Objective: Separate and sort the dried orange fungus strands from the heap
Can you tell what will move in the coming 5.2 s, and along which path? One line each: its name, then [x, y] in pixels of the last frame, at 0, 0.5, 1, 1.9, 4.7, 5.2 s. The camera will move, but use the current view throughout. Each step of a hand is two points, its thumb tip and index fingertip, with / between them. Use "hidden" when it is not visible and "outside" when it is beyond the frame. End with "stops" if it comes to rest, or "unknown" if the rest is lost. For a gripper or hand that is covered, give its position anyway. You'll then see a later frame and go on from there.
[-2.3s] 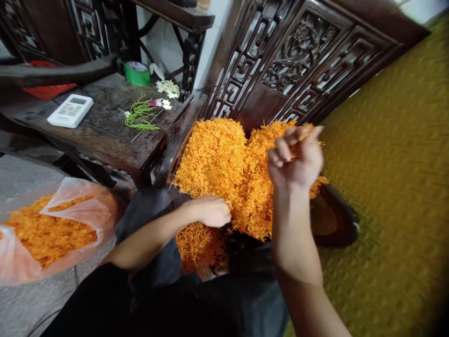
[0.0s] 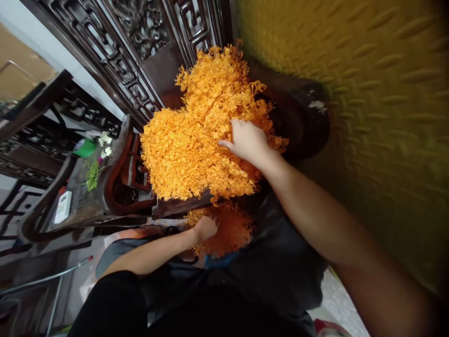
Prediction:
left hand: [212, 228]/[217, 228] [208, 181]/[219, 185] [236, 136]/[236, 138] [240, 144]/[239, 147] unknown
right hand: [220, 143]/[231, 126] [239, 122]/[236, 121] [244, 93]/[247, 97] unknown

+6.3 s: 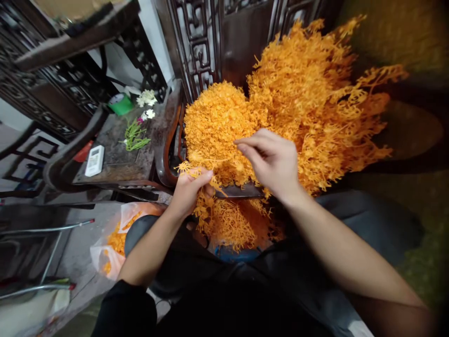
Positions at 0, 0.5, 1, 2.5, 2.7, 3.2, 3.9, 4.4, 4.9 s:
branched orange sprig: [202, 192] [195, 180] [211, 173] [209, 192] [206, 192] [221, 158] [224, 155] [228, 158] [228, 157]
left hand: [213, 171]/[210, 182] [200, 152]/[196, 165] [211, 142]/[205, 156] [236, 178]/[228, 184] [230, 176]/[225, 180] [213, 141]/[208, 144] [206, 136]/[205, 131] [215, 131]/[214, 124] [220, 141]/[223, 131]
right hand: [242, 144]/[234, 146] [259, 88]/[254, 109] [249, 105]/[253, 129] [245, 96]/[233, 111] [212, 166]/[219, 166] [238, 116]/[236, 131] [246, 114]/[243, 111] [232, 135]/[232, 142] [224, 144]/[223, 147]

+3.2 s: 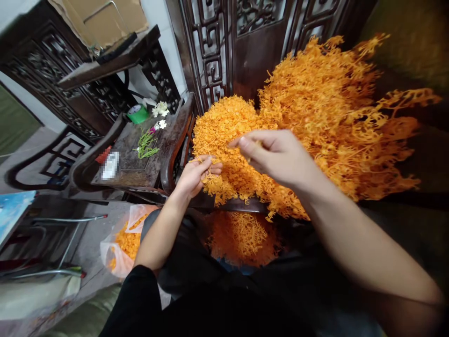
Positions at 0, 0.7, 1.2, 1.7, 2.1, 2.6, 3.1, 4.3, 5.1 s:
branched orange sprig: [221, 176] [224, 173] [229, 175] [229, 175] [234, 170] [232, 167] [225, 175] [228, 161] [168, 153]
left hand: [216, 158]/[212, 159] [209, 152]/[209, 147] [217, 150]/[218, 141] [221, 160]/[225, 149] [206, 158]/[208, 153] [217, 179]/[213, 171] [225, 170]/[218, 158] [231, 129]/[218, 126] [163, 139]/[155, 132]
right hand: [234, 144]/[234, 154] [246, 138]/[244, 133] [234, 154]/[235, 159] [225, 163]/[225, 164] [265, 148]/[263, 151] [261, 145]/[255, 144] [219, 165]/[221, 169] unknown

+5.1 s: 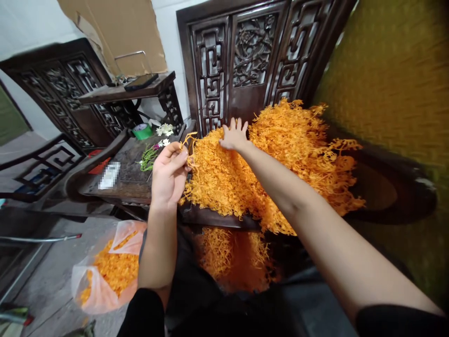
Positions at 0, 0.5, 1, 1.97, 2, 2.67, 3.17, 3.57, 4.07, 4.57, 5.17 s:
branched orange sprig: [190, 164] [198, 202] [233, 192] [229, 193] [229, 193] [230, 184] [227, 181] [231, 175] [204, 189] [208, 188] [223, 195]
left hand: [189, 152]/[181, 147] [204, 159]/[201, 148] [223, 187]/[218, 192] [236, 190]/[232, 187] [236, 189]/[233, 188] [238, 189]/[235, 193] [227, 181]/[226, 183] [233, 180]/[230, 182] [213, 182]/[212, 185] [210, 187]/[210, 188] [228, 199]/[229, 203]
right hand: [220, 137]/[224, 124] [202, 196]/[199, 190] unknown

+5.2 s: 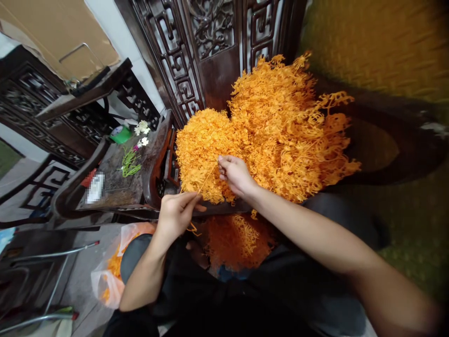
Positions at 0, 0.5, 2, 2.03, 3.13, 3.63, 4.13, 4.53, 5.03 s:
branched orange sprig: [198, 190] [195, 184] [198, 190] [200, 190] [202, 188] [205, 188] [211, 180] [207, 190] [213, 199]
left hand: [200, 195]/[204, 198] [192, 187]/[194, 188] [191, 198]/[200, 192] [192, 199]/[201, 192] [191, 197]/[200, 190] [197, 201]/[206, 193] [199, 202]/[209, 194] [198, 203]/[208, 195] [204, 210]/[215, 204]
right hand: [213, 157]/[219, 166] [223, 157]/[218, 153] [205, 176]/[210, 184] [206, 173]/[213, 180] [227, 147]/[232, 149] [230, 131]/[234, 142] unknown

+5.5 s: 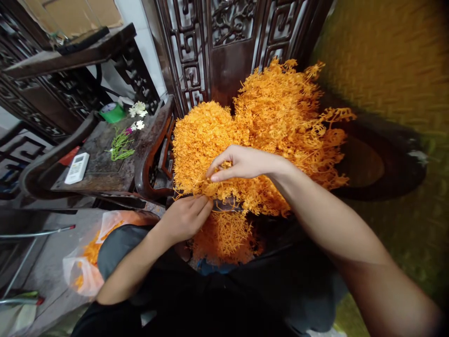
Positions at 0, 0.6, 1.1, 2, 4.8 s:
branched orange sprig: [212, 191] [210, 188] [204, 176] [194, 184] hidden
left hand: [210, 210]/[213, 205] [209, 210]/[212, 206] [198, 196]/[201, 195] [193, 196]/[194, 200] [252, 212]/[244, 217]
right hand: [212, 176]/[215, 167] [208, 174]/[215, 168] [215, 135]/[214, 137] [193, 167]/[196, 166] [310, 142]/[322, 122]

